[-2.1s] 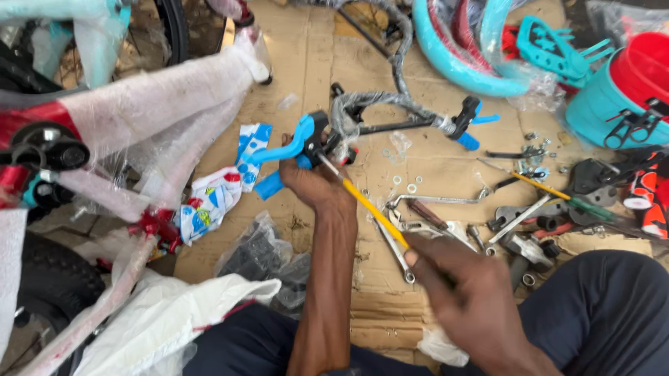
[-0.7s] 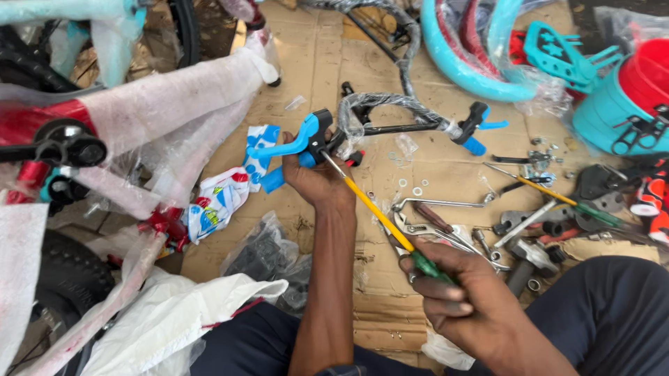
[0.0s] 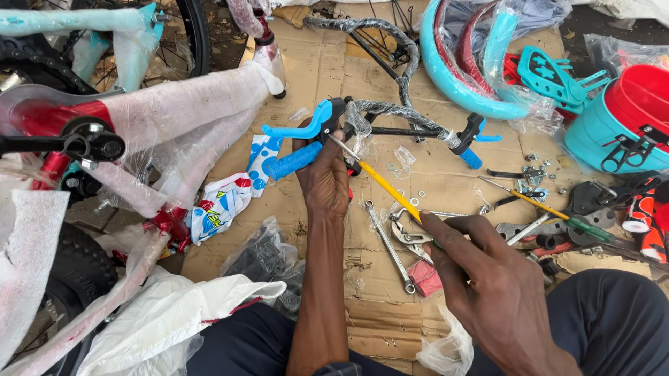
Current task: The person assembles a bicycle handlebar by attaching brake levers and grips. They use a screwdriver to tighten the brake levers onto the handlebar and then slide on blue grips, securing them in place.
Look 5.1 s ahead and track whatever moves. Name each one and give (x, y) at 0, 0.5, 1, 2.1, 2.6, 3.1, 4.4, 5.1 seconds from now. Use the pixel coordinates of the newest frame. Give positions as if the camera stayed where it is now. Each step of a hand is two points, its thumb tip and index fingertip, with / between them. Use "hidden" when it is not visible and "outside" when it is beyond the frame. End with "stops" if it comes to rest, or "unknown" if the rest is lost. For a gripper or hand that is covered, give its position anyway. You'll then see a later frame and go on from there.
black handlebar with blue brake levers and grips: (395, 120) (391, 126) (387, 126) (390, 129) (390, 126) (389, 126) (352, 153) (304, 173)
screwdriver with yellow shaft and green handle: (403, 203) (396, 206) (389, 207) (396, 194) (392, 194) (389, 201) (505, 228) (486, 205)
left hand: (337, 136)/(314, 116) (336, 137)/(314, 120) (334, 141)/(314, 125) (339, 145)/(316, 126) (340, 140)/(320, 125) (341, 143)/(322, 128) (447, 172)/(437, 158) (422, 154)/(401, 138)
right hand: (433, 255)/(426, 216) (418, 243)/(417, 212) (426, 231)/(414, 216) (426, 233)/(421, 211) (427, 246)/(422, 206) (418, 238)/(410, 231) (516, 262)/(521, 244) (502, 243)/(505, 213)

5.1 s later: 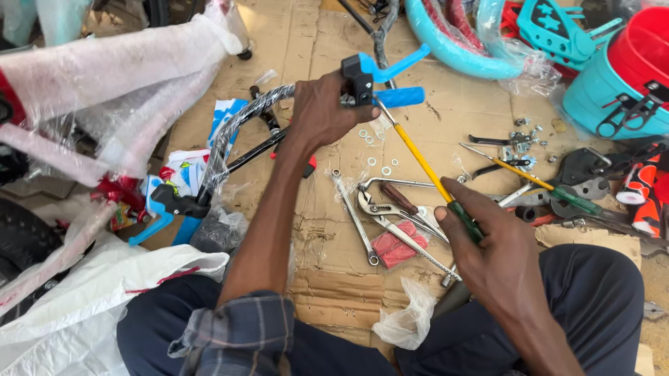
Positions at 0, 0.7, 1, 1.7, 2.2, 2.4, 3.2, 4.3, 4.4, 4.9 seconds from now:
black handlebar with blue brake levers and grips: (249, 141) (264, 146) (259, 146) (258, 147) (259, 149) (261, 150) (256, 151) stops
screwdriver with yellow shaft and green handle: (430, 173) (409, 182) (409, 178) (418, 184) (413, 193) (419, 193) (415, 197) (400, 190) (403, 193) (410, 190)
left hand: (377, 118)/(357, 102) (387, 121)/(372, 109) (392, 121)/(369, 114) (378, 128)/(365, 110) (381, 128)/(368, 104) (379, 132)/(368, 100) (380, 130)/(367, 107) (376, 137)/(365, 117) (375, 136)/(364, 118) (372, 136)/(363, 110)
right hand: (442, 215)/(452, 182) (423, 225)/(427, 193) (424, 227)/(425, 194) (448, 211)/(433, 204) (437, 213)/(427, 221) (439, 216)/(425, 223) (432, 221)/(422, 223) (420, 226)/(423, 212) (426, 225)/(422, 215) (433, 222)/(434, 210)

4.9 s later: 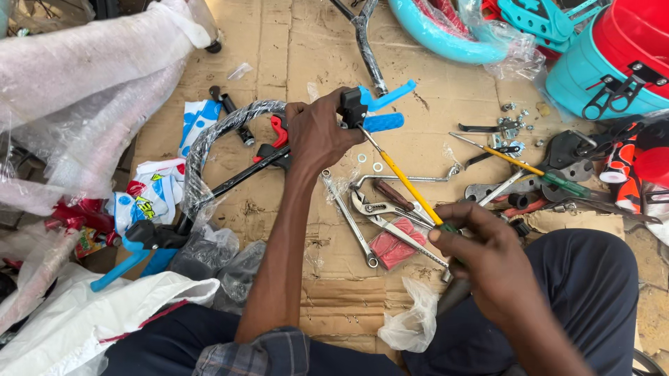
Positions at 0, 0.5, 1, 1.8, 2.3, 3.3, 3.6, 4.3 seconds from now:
left hand: (368, 136)/(356, 107) (371, 136)/(354, 108) (370, 134)/(354, 98) (374, 125)/(355, 108) (373, 122)/(356, 100) (364, 123)/(350, 104) (368, 124)/(353, 104) (376, 126)/(354, 109)
right hand: (444, 229)/(442, 214) (446, 230)/(450, 222) (454, 236)/(446, 224) (426, 241)/(431, 212) (451, 220)/(425, 229) (444, 227)/(435, 221) (436, 238)/(440, 215) (442, 233)/(435, 214)

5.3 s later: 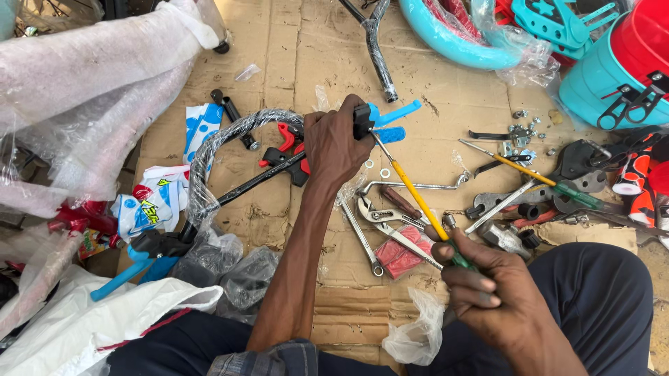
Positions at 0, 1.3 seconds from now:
black handlebar with blue brake levers and grips: (240, 172) (298, 123)
screwdriver with yellow shaft and green handle: (423, 207) (459, 259)
left hand: (372, 135)/(362, 113) (477, 209)/(485, 167)
right hand: (463, 233)/(455, 247) (445, 233)/(453, 209)

